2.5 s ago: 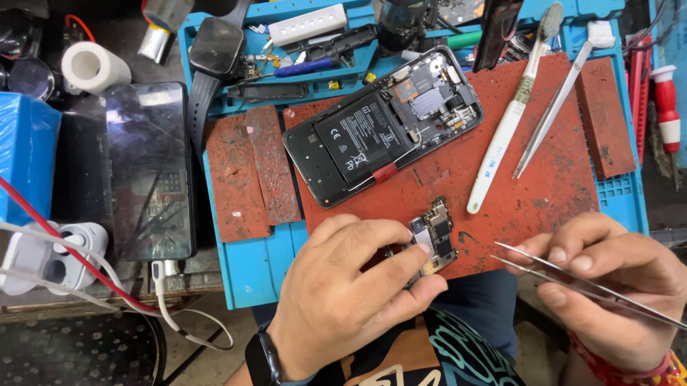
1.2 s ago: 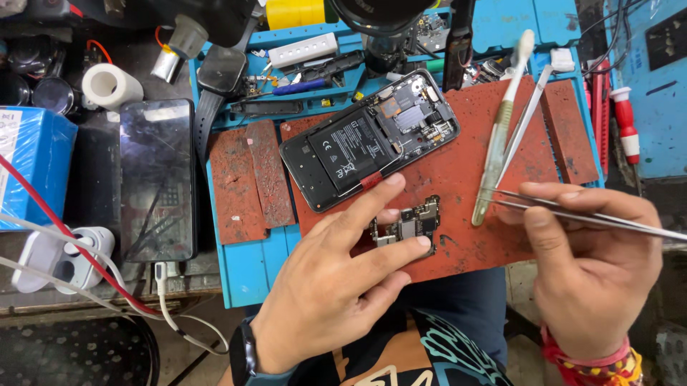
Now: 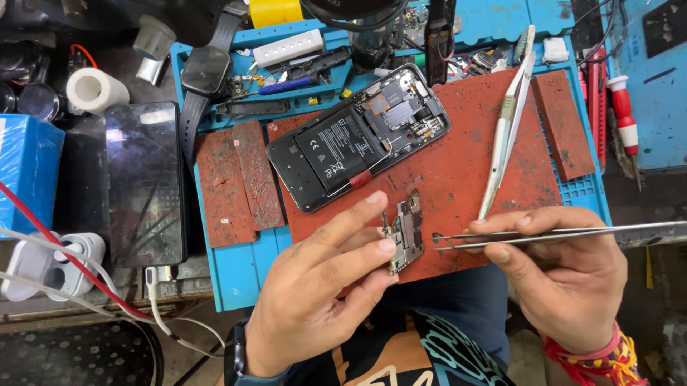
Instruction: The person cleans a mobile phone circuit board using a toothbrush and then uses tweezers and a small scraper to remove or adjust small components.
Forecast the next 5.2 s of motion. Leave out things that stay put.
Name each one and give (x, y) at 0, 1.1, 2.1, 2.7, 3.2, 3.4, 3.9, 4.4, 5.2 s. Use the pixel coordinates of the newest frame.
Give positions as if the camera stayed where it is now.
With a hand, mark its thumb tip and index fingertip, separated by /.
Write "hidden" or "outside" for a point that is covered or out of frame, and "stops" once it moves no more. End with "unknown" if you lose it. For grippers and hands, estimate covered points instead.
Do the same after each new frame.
long pointed metal tweezers: (564, 234) (569, 220) (563, 202) (581, 214) (572, 221) (564, 237) (548, 265) (548, 260) (582, 305)
left hand: (388, 275)/(385, 243) (387, 273)/(386, 245) (391, 275)/(388, 247) (387, 271)/(387, 244) (388, 271)/(387, 243) (388, 271)/(388, 245) (390, 275)/(385, 235) (375, 249)/(369, 225) (376, 257)/(377, 232)
right hand: (503, 245)/(526, 222) (537, 238)/(553, 184) (538, 225)/(538, 213) (579, 224)/(586, 211) (555, 229)/(573, 206) (538, 237)/(556, 211) (510, 262)/(528, 250) (511, 249)/(536, 250) (531, 261)/(556, 260)

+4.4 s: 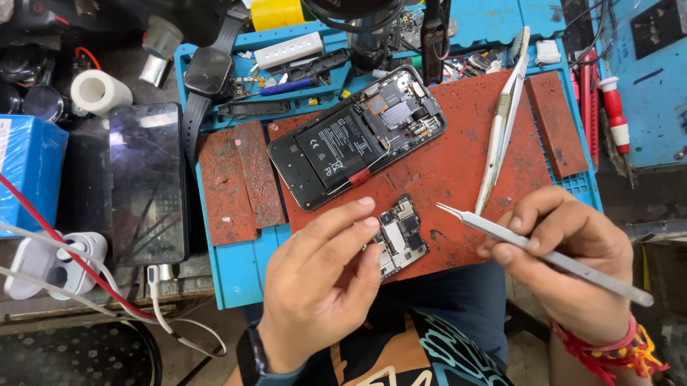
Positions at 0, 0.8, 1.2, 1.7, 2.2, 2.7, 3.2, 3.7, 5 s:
small phone circuit board: (395, 238) (402, 238) (410, 250) (412, 248) (411, 246) stops
long pointed metal tweezers: (544, 254) (571, 292) (627, 231) (578, 110) (568, 129) stops
white and olive toothbrush: (499, 122) (499, 122) (499, 122) (499, 122) (504, 129) (550, 188) (470, 289) (478, 299) (467, 291)
left hand: (377, 247)/(370, 223) (377, 255)/(378, 230) (384, 267)/(386, 246) (388, 270)/(388, 246) (387, 269)/(391, 245) (407, 283)/(398, 238) (415, 282)/(404, 243) (416, 285)/(406, 244) (414, 282)/(401, 241)
right hand: (510, 247)/(535, 248) (530, 259)/(554, 258) (667, 196)/(599, 209) (545, 121)/(583, 92) (490, 139)/(521, 93) (572, 200)/(560, 148) (474, 310)/(464, 256) (467, 318)/(455, 265) (465, 319)/(447, 261)

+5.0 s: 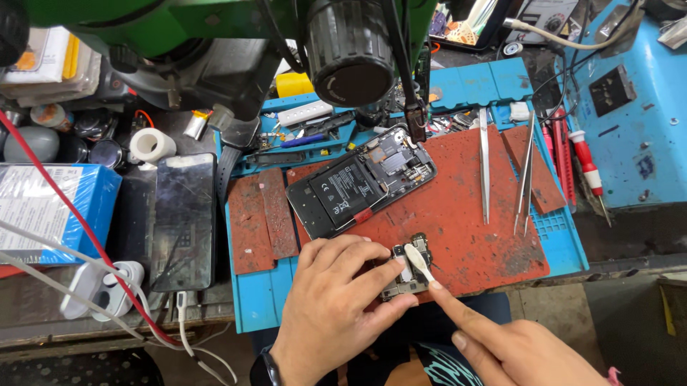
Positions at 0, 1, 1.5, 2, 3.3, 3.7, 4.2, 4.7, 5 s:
white and olive toothbrush: (467, 322) (471, 329) (466, 304) (463, 327) (471, 332) (477, 291) (492, 294) stops
left hand: (410, 303)/(398, 266) (409, 305)/(397, 271) (410, 306)/(395, 269) (410, 304)/(397, 268) (405, 305)/(392, 269) (406, 304)/(391, 271) stops
right hand: (466, 350)/(446, 292) (475, 356)/(451, 297) (475, 336)/(453, 276) (464, 350)/(443, 284) (475, 361)/(448, 298) (475, 317)/(465, 262) (494, 325)/(491, 269) stops

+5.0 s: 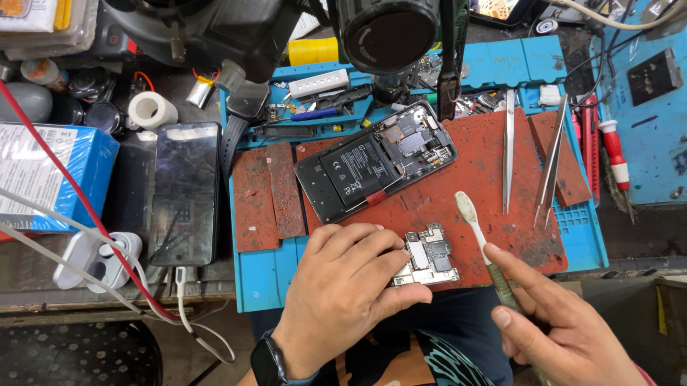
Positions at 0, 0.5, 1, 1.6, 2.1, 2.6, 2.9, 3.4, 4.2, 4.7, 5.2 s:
small phone circuit board: (424, 257) (425, 256) (426, 256) (420, 262) (416, 265) (408, 250) (406, 257) (412, 257) (421, 256) (418, 252) (413, 249)
white and olive toothbrush: (500, 284) (495, 282) (494, 282) (507, 253) (492, 219) (484, 209) (496, 260) (519, 297) (520, 296) (485, 327) (455, 352)
left hand: (429, 299)/(403, 260) (427, 295)/(404, 262) (426, 292)/(404, 256) (402, 270)/(391, 250) (397, 278)/(400, 255) (405, 273)/(397, 233) (403, 271)/(381, 195) (427, 305)/(412, 222) (421, 308)/(424, 245) (425, 304)/(415, 242) (419, 303)/(413, 245)
right hand: (500, 317)/(499, 260) (495, 313)/(492, 258) (491, 309)/(489, 255) (478, 308)/(477, 251) (451, 261)/(451, 240) (468, 248)/(477, 185) (492, 280)/(491, 222) (519, 323)/(517, 274) (518, 323)/(514, 270) (479, 348)/(455, 300) outside/(453, 330)

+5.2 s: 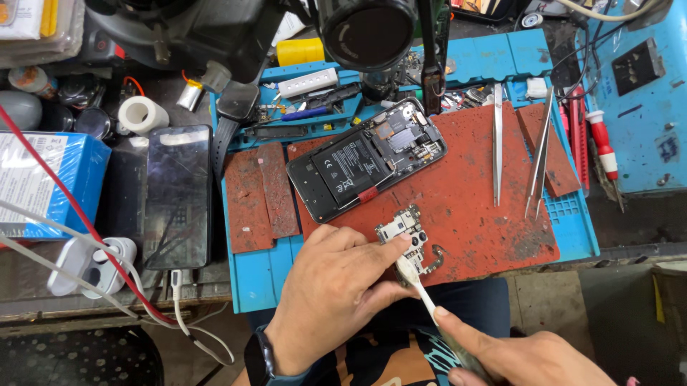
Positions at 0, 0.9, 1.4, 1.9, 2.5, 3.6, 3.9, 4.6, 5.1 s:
small phone circuit board: (406, 243) (410, 246) (414, 256) (410, 258) (409, 248) (408, 244) (405, 252) (398, 250) (425, 246)
white and olive toothbrush: (453, 345) (493, 327) (498, 311) (508, 315) (474, 323) (474, 306) (494, 305) (482, 321) (511, 276)
left hand: (413, 297)/(406, 240) (411, 298)/(407, 239) (415, 308)/(412, 251) (413, 308)/(412, 252) (399, 288)/(404, 219) (395, 282)/(405, 224) (415, 304)/(409, 257) (417, 299)/(413, 262) (421, 312)/(409, 250)
right hand: (476, 383)/(451, 323) (503, 355)/(470, 303) (502, 337)/(469, 299) (512, 334)/(480, 300) (475, 341)/(451, 296) (473, 328)/(445, 283) (494, 326)/(475, 274) (465, 331)/(451, 290) (482, 288)/(466, 267)

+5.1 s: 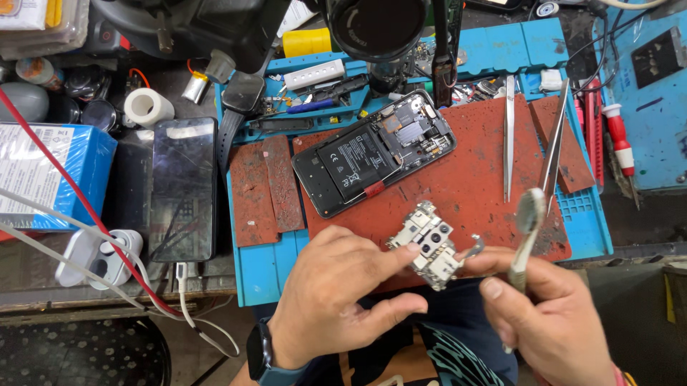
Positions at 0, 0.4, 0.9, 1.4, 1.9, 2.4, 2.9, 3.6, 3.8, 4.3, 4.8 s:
small phone circuit board: (429, 244) (448, 251) (432, 266) (424, 256) (423, 255) stops
white and olive toothbrush: (517, 276) (541, 271) (526, 274) (517, 293) (480, 323) (486, 336) (475, 325) (476, 325) (476, 325) (475, 325) (482, 333)
left hand: (425, 312)/(413, 248) (426, 308)/(407, 215) (427, 309)/(412, 220) (426, 294)/(410, 217) (425, 295)/(412, 217) (423, 293)/(413, 220) stops
right hand: (487, 288)/(471, 266) (490, 285)/(497, 269) (486, 278)/(487, 257) (528, 314)/(519, 261) (482, 349)/(468, 283) (491, 361)/(463, 293) (485, 351)/(458, 285) (480, 348)/(457, 284) (479, 347)/(457, 285) (478, 348)/(455, 285) (488, 361)/(459, 294)

